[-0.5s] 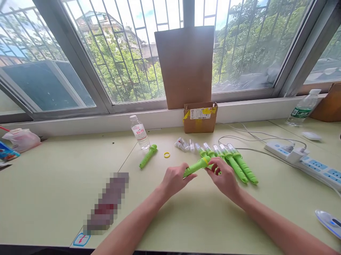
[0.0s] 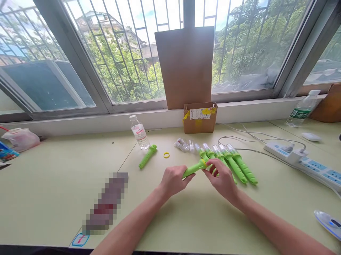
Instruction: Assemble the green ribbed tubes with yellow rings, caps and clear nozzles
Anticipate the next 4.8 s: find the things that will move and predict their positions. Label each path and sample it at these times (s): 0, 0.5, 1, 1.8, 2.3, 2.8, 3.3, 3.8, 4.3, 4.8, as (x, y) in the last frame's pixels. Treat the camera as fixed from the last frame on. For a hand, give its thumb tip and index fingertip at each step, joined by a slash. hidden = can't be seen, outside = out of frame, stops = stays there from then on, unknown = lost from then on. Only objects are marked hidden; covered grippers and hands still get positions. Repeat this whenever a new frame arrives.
left hand: (192, 174)/(185, 176) (192, 174)/(185, 179) (190, 171)/(187, 172) (192, 173)/(186, 175) (193, 173)/(189, 175) (194, 175)/(190, 176) (195, 172)/(188, 174) (194, 169)/(187, 173) (194, 170)/(189, 170) (193, 171)/(188, 170)

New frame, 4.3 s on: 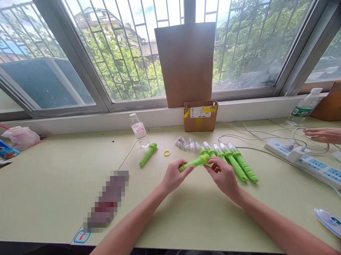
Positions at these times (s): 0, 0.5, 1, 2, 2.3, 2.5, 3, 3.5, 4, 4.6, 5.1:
green ribbed tube with yellow ring: (194, 164) (194, 165) (195, 164) (196, 177) (194, 168) (198, 174) (201, 177) (204, 178) (205, 177) (208, 176) (206, 179)
small white and red cap: hidden hidden hidden hidden hidden hidden (182, 145) (182, 145) (183, 146) (184, 148) (187, 158)
left hand: (194, 168)/(189, 168) (193, 170)/(188, 169) (191, 164)/(189, 176) (202, 182)/(200, 180) (202, 176)/(199, 170) (202, 178)/(198, 177) (197, 174)/(195, 175) (186, 161)/(183, 149) (188, 154)/(184, 145) (182, 151)/(185, 149) (187, 148)/(185, 155)
right hand: (206, 165)/(207, 166) (205, 166)/(208, 163) (204, 168)/(206, 171) (205, 166)/(207, 157) (202, 168)/(202, 158) (199, 171)/(195, 171) (200, 167)/(197, 170) (201, 166)/(201, 172) (202, 166)/(202, 172) (202, 166)/(200, 172) (200, 169)/(200, 177)

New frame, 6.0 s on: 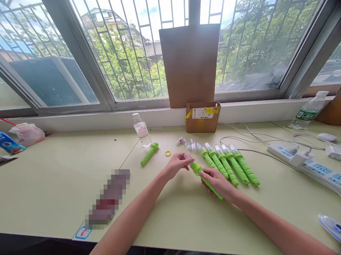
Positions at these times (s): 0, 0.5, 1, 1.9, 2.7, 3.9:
small white and red cap: (189, 159) (191, 157) (194, 153) stops
left hand: (194, 159)/(192, 161) (192, 157)/(194, 155) (187, 158)/(191, 159) (195, 161)/(198, 150) (192, 157)/(191, 151) (187, 150)/(187, 145)
right hand: (200, 172)/(202, 181) (201, 170)/(202, 177) (199, 173)/(202, 175) (199, 174)/(203, 177) (200, 174)/(204, 177) (200, 172)/(200, 173)

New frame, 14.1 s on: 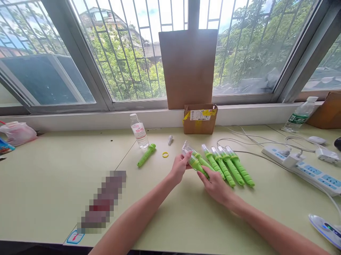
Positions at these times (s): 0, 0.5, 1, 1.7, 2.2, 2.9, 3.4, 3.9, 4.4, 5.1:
yellow ring: (165, 154) (165, 154) (165, 154) (165, 154) (165, 154) (164, 154) (173, 160) (187, 171) (188, 178) (193, 179)
left hand: (193, 152)/(195, 157) (191, 153)/(192, 155) (182, 159)/(185, 151) (184, 160)/(185, 150) (184, 160)/(185, 151) (182, 157)/(178, 151) (187, 161)/(189, 161) (190, 152)/(191, 159) (186, 148)/(192, 160) (194, 165)/(193, 168)
right hand: (200, 172)/(196, 173) (200, 173)/(195, 170) (203, 177)/(195, 166) (202, 180)/(194, 172) (202, 178)/(195, 169) (203, 177)/(199, 166) (207, 174)/(200, 165) (200, 178)/(193, 175) (194, 182)/(192, 178) (196, 182)/(198, 187)

